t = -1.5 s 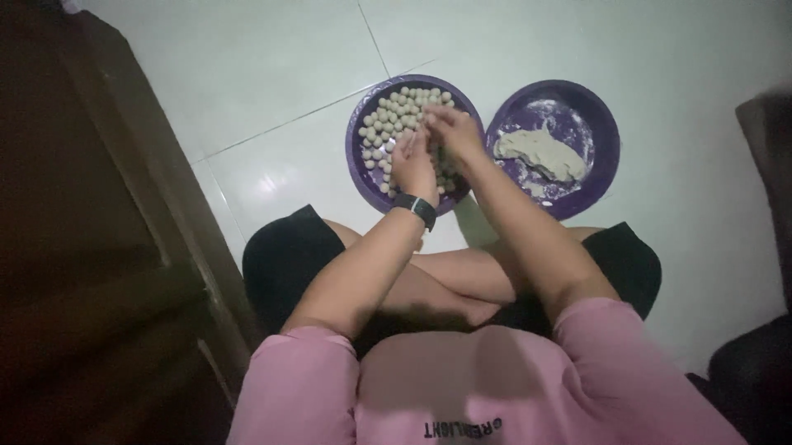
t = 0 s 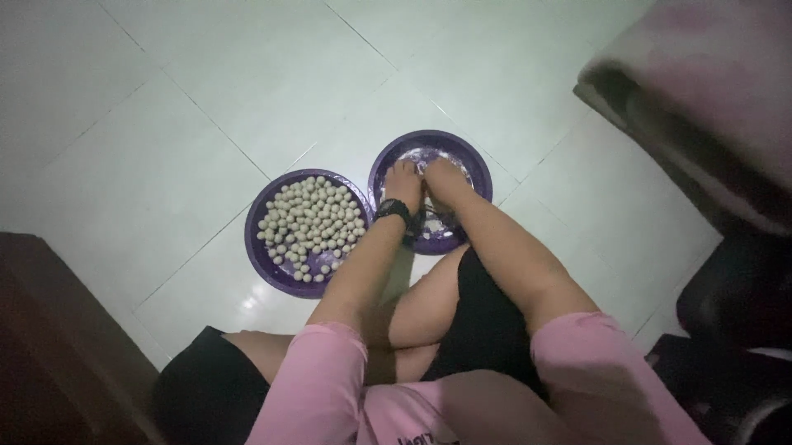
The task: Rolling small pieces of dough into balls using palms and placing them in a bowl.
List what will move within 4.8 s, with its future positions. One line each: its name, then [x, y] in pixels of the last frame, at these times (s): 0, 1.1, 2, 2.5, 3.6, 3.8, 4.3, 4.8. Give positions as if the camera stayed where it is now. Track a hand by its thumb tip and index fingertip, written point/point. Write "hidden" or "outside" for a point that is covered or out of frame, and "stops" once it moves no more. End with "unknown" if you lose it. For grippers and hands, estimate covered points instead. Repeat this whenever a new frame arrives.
small dough piece: hidden [401, 183] [310, 217] [304, 232] [317, 258] [320, 262] [310, 275] [323, 265]
left hand: [415, 182]/[412, 184] [395, 190]/[395, 184] [311, 227]/[303, 215] [310, 234]/[306, 211] [277, 256]/[284, 195] [263, 259]/[267, 193] [252, 267]/[250, 201] [281, 284]/[260, 214]
right hand: [433, 184]/[434, 183] [406, 191]/[409, 184] [305, 228]/[320, 214] [305, 249]/[302, 231] [326, 203]/[326, 168] [318, 218]/[321, 176] [316, 246]/[309, 195] [328, 228]/[320, 180]

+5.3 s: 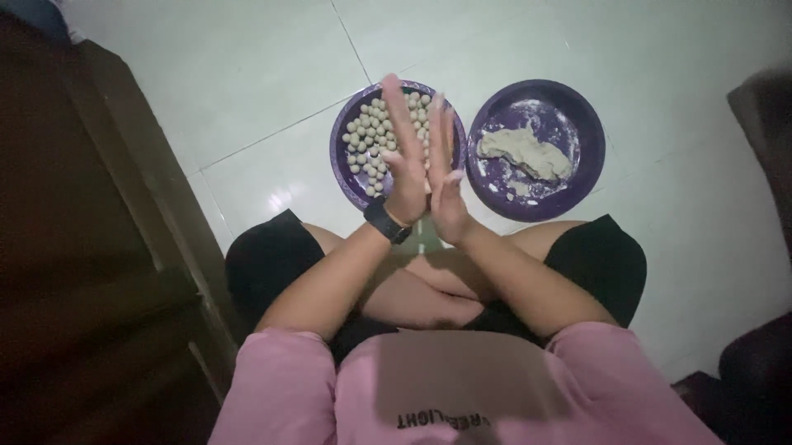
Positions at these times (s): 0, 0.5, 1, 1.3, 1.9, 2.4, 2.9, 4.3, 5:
small dough piece: [427, 185] [442, 176] [430, 187] [430, 186] [431, 185] [432, 185] [434, 190] [444, 183] [438, 183]
left hand: [394, 161]/[394, 88] [398, 172]/[412, 96] [395, 150]/[401, 87] [405, 140]/[406, 100] [400, 152]/[397, 110] [387, 155]/[394, 99] [394, 159]/[404, 96] [399, 168]/[416, 100] [396, 163]/[407, 97]
right hand: [458, 160]/[454, 109] [472, 137]/[466, 91] [470, 146]/[463, 98] [485, 136]/[476, 89] [463, 156]/[446, 89] [446, 165]/[443, 107] [454, 171]/[447, 105] [474, 173]/[454, 98] [468, 162]/[446, 68]

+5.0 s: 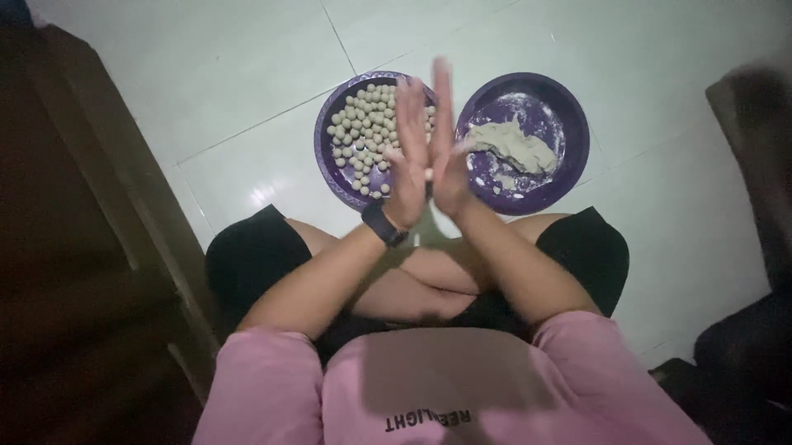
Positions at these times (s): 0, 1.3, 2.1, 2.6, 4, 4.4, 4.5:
small dough piece: [428, 174] [420, 174] [427, 172] [419, 176] [412, 169] [425, 176] [427, 164]
left hand: [385, 153]/[396, 85] [375, 145]/[393, 74] [384, 150]/[400, 82] [378, 148]/[395, 76] [375, 120]/[383, 89] [413, 142]/[419, 150] [406, 134]/[413, 135]

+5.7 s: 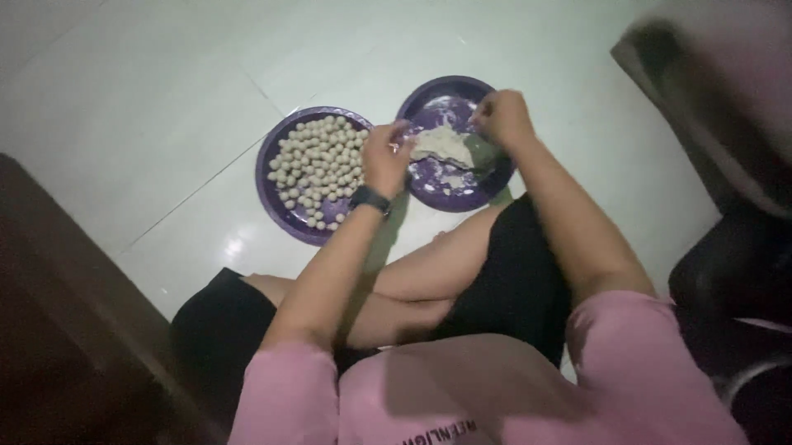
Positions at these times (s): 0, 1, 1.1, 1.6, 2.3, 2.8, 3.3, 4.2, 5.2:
small dough piece: hidden [456, 136] [456, 134] [412, 118] [331, 167] [326, 185] hidden hidden hidden
left hand: [404, 141]/[401, 125] [450, 142]/[448, 139] [449, 140]/[449, 134] [405, 127]/[399, 114] [329, 174]/[314, 138] [292, 134]/[323, 111] [312, 151]/[318, 124] [298, 176]/[306, 130] [306, 176]/[300, 134]
right hand: [474, 119]/[478, 115] [459, 144]/[464, 137] [463, 140]/[465, 134] [411, 134]/[416, 117] [334, 188]/[324, 156] [325, 185]/[326, 178] [349, 146]/[353, 92] [343, 162]/[346, 119] [362, 178]/[353, 111]

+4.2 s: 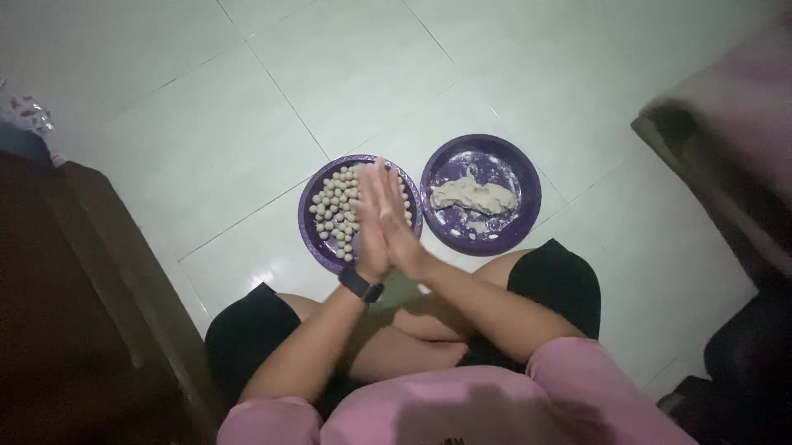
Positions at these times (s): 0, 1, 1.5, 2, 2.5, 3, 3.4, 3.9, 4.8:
left hand: [348, 203]/[357, 166] [354, 204]/[352, 169] [367, 215]/[334, 171] [360, 217]/[344, 176] [354, 218]/[342, 168] [359, 231]/[345, 177] [345, 216]/[341, 154] [362, 223]/[358, 164] [363, 229]/[363, 163]
right hand: [387, 195]/[390, 159] [405, 208]/[400, 152] [407, 197]/[388, 155] [421, 198]/[394, 145] [406, 213]/[389, 161] [411, 206]/[401, 148] [411, 191]/[401, 149] [413, 195]/[403, 139] [416, 188]/[404, 134]

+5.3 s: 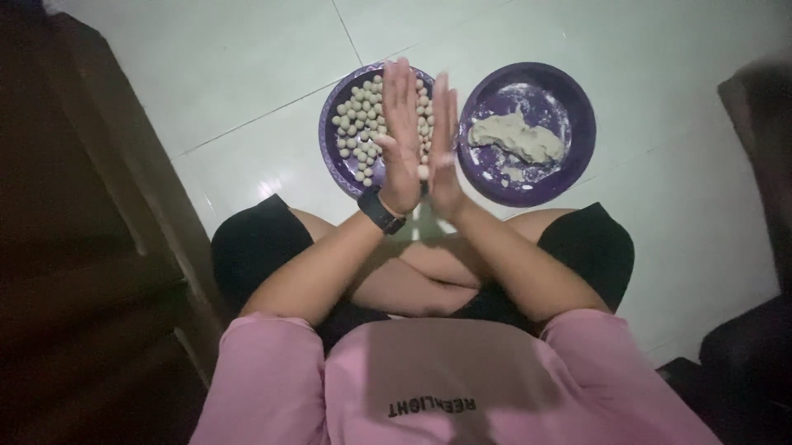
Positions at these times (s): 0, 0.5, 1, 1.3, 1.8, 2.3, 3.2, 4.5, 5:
small dough piece: [423, 172] [430, 171] [429, 171] [425, 171] [429, 165] [427, 159] [414, 151] hidden hidden
left hand: [385, 143]/[391, 70] [393, 152]/[406, 80] [387, 150]/[399, 79] [381, 143]/[393, 68] [393, 145]/[401, 74] [384, 131]/[392, 64] [389, 124]/[383, 125] [529, 137]/[533, 127] [513, 123]/[512, 127]
right hand: [453, 143]/[448, 77] [456, 132]/[449, 68] [453, 135]/[447, 73] [450, 139]/[445, 77] [454, 133]/[447, 73] [447, 158]/[431, 88] [411, 134]/[408, 142] [565, 133]/[568, 126] [534, 133]/[536, 125]

